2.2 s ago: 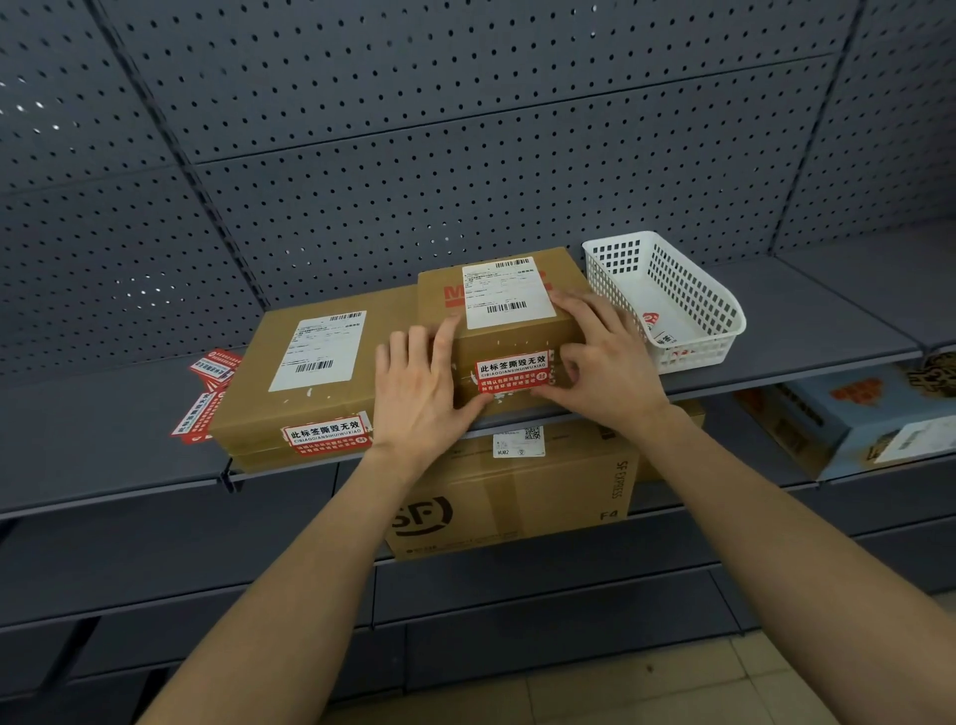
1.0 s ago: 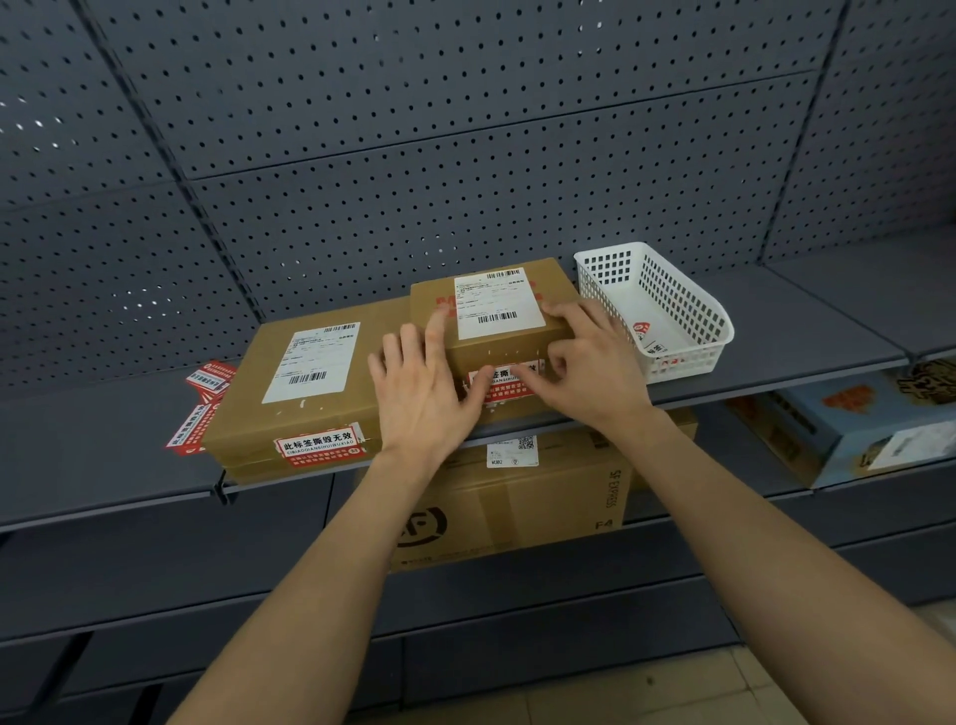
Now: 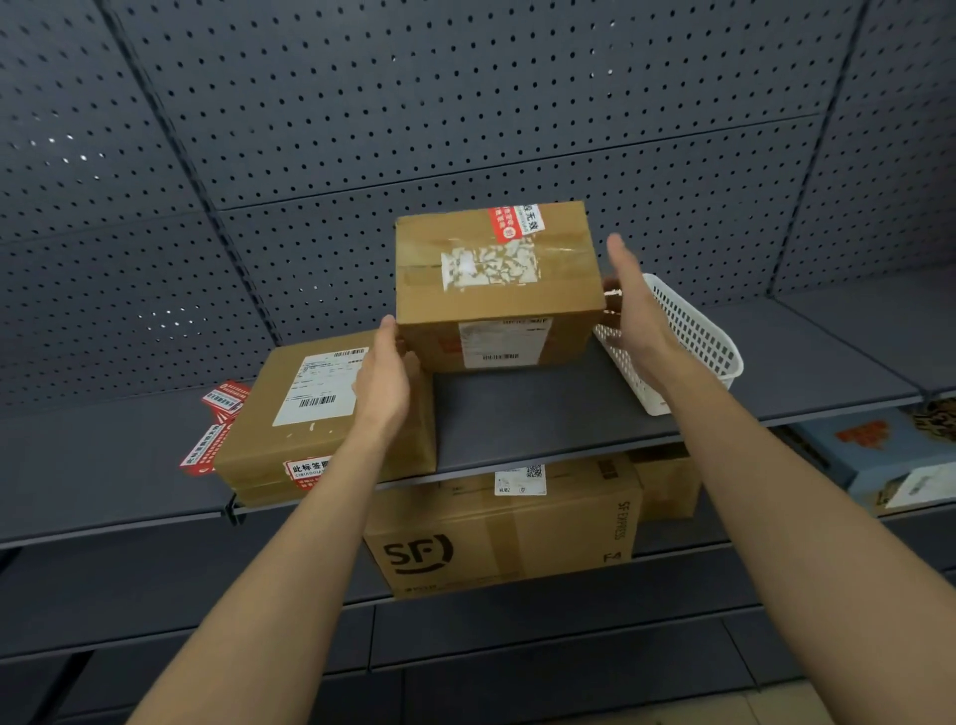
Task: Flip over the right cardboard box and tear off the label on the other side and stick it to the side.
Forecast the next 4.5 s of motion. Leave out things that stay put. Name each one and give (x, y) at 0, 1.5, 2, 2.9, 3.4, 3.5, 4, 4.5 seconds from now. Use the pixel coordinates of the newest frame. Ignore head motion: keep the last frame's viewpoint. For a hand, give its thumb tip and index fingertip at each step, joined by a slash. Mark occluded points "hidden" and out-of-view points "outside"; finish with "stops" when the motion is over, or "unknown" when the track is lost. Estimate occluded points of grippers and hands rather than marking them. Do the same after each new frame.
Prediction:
small cardboard box with red MAKEUP print: (497, 287) (511, 373) stops
red and white sticker label: (517, 223) (529, 374) stops
left hand: (386, 321)/(412, 331) (483, 362)/(495, 341) (484, 366)/(506, 347) (487, 365)/(505, 345) (497, 346)/(494, 348) (497, 346)/(493, 349) (492, 346)/(491, 355) (509, 349)/(499, 352)
right hand: (611, 240)/(581, 286) (581, 334)/(571, 315) (582, 340)/(569, 315) (511, 353)/(506, 354) (511, 347)/(509, 356) (511, 349)/(511, 358) (523, 348)/(511, 341) (524, 356)/(518, 357)

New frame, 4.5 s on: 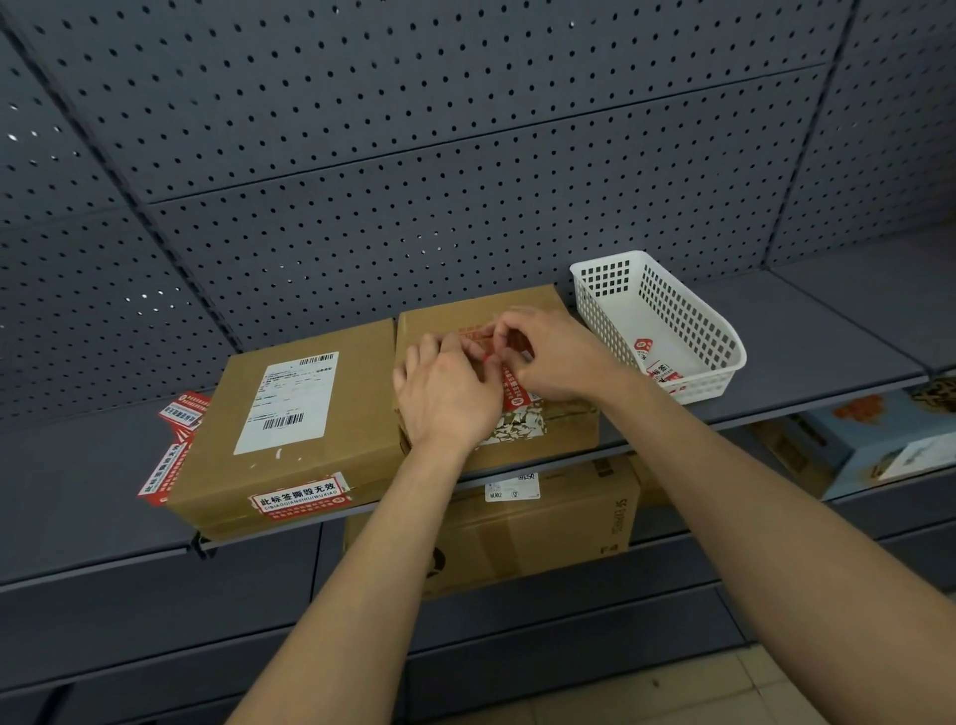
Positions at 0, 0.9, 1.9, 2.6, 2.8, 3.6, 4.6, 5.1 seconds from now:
red and white sticker label: (512, 386) (523, 380) (514, 369) (510, 384) (515, 384) (516, 392) (520, 419) (532, 423)
left hand: (493, 351)/(483, 354) (496, 349)/(490, 352) (485, 343)/(478, 353) (513, 380)/(488, 345) (504, 384)/(501, 374) (505, 406)/(501, 382) (502, 427)/(506, 406) (520, 412)/(509, 402)
right hand: (510, 357)/(503, 359) (538, 338)/(516, 342) (517, 382)/(524, 344) (523, 379)/(536, 374) (527, 387)/(538, 368) (548, 386)/(538, 377) (549, 408)/(550, 403) (541, 439)/(558, 435)

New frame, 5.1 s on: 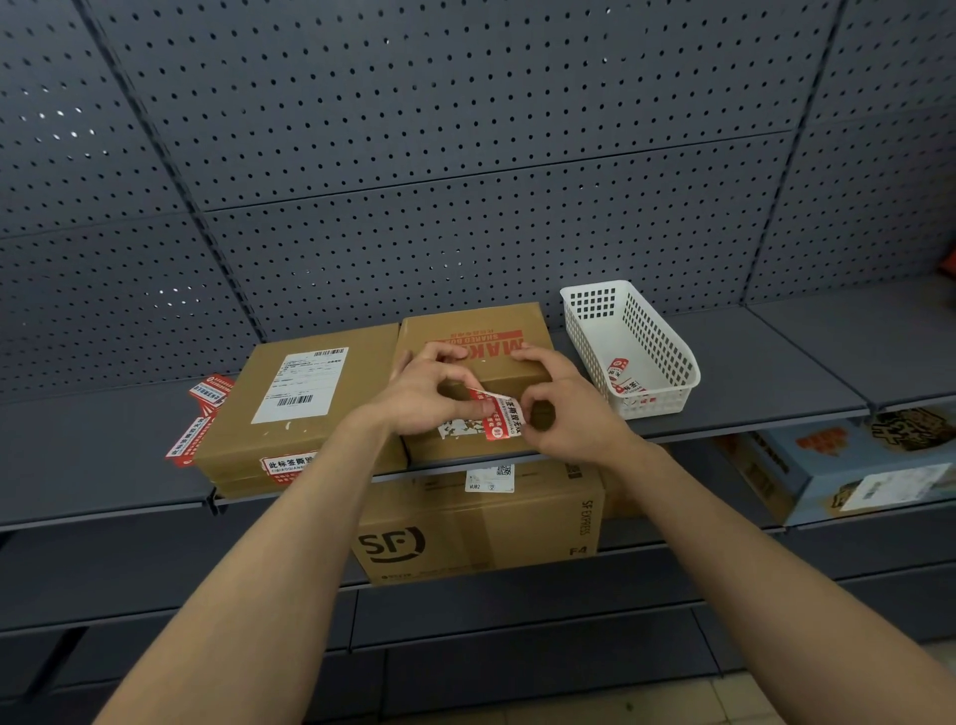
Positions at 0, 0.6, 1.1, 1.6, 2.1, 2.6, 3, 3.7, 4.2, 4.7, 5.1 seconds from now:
red and white sticker label: (502, 416) (503, 432) (484, 431) (481, 433) (477, 424) (475, 422) stops
left hand: (494, 407)/(486, 398) (506, 400)/(494, 400) (479, 413)/(465, 411) (458, 427)/(446, 428) (450, 418)/(442, 422) (449, 415)/(441, 418) (450, 412)/(437, 416) (461, 409)/(425, 366) (474, 431)/(425, 354) (463, 435)/(424, 357) (458, 436)/(420, 359)
right hand: (512, 434)/(526, 431) (519, 434)/(529, 428) (504, 414)/(514, 417) (499, 415)/(512, 422) (498, 410)/(507, 411) (500, 404)/(509, 406) (497, 403)/(512, 403) (499, 409)/(530, 421) (476, 420)/(503, 408) (497, 428)/(517, 406) (504, 430)/(522, 409)

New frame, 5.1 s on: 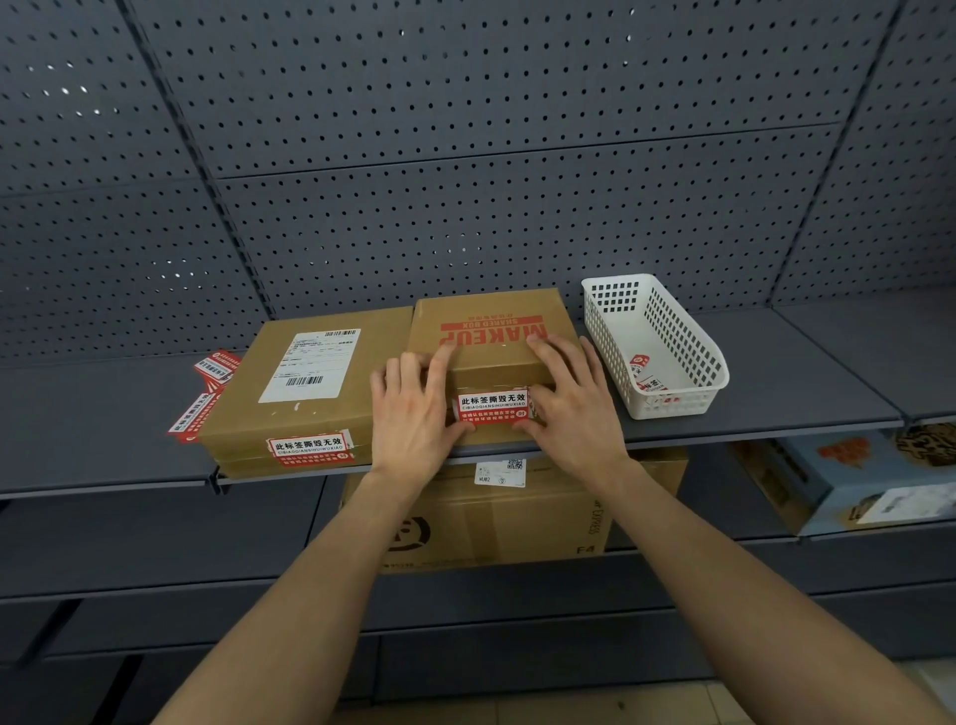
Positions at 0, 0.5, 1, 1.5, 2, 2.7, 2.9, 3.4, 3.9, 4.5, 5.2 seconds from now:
small cardboard box with red MAKEUP print: (494, 362) (494, 362) (494, 362) (494, 362) (494, 362) (494, 362) (494, 362) (494, 362) (494, 362) (497, 310) (504, 365)
left hand: (472, 427)/(436, 344) (467, 426)/(431, 344) (466, 417)/(427, 342) (461, 394)/(423, 330) (463, 410)/(441, 338) (491, 421)/(440, 357) (466, 425)/(437, 354) (475, 390)/(444, 357) (466, 391)/(444, 359) (399, 329)/(409, 324) (391, 356)/(419, 351)
right hand: (520, 423)/(539, 402) (527, 421)/(545, 407) (523, 413)/(548, 414) (527, 386)/(552, 400) (523, 410)/(556, 420) (501, 418)/(530, 401) (526, 418)/(545, 410) (511, 394)/(542, 407) (526, 391)/(560, 412) (603, 283)/(568, 303) (577, 334)/(586, 342)

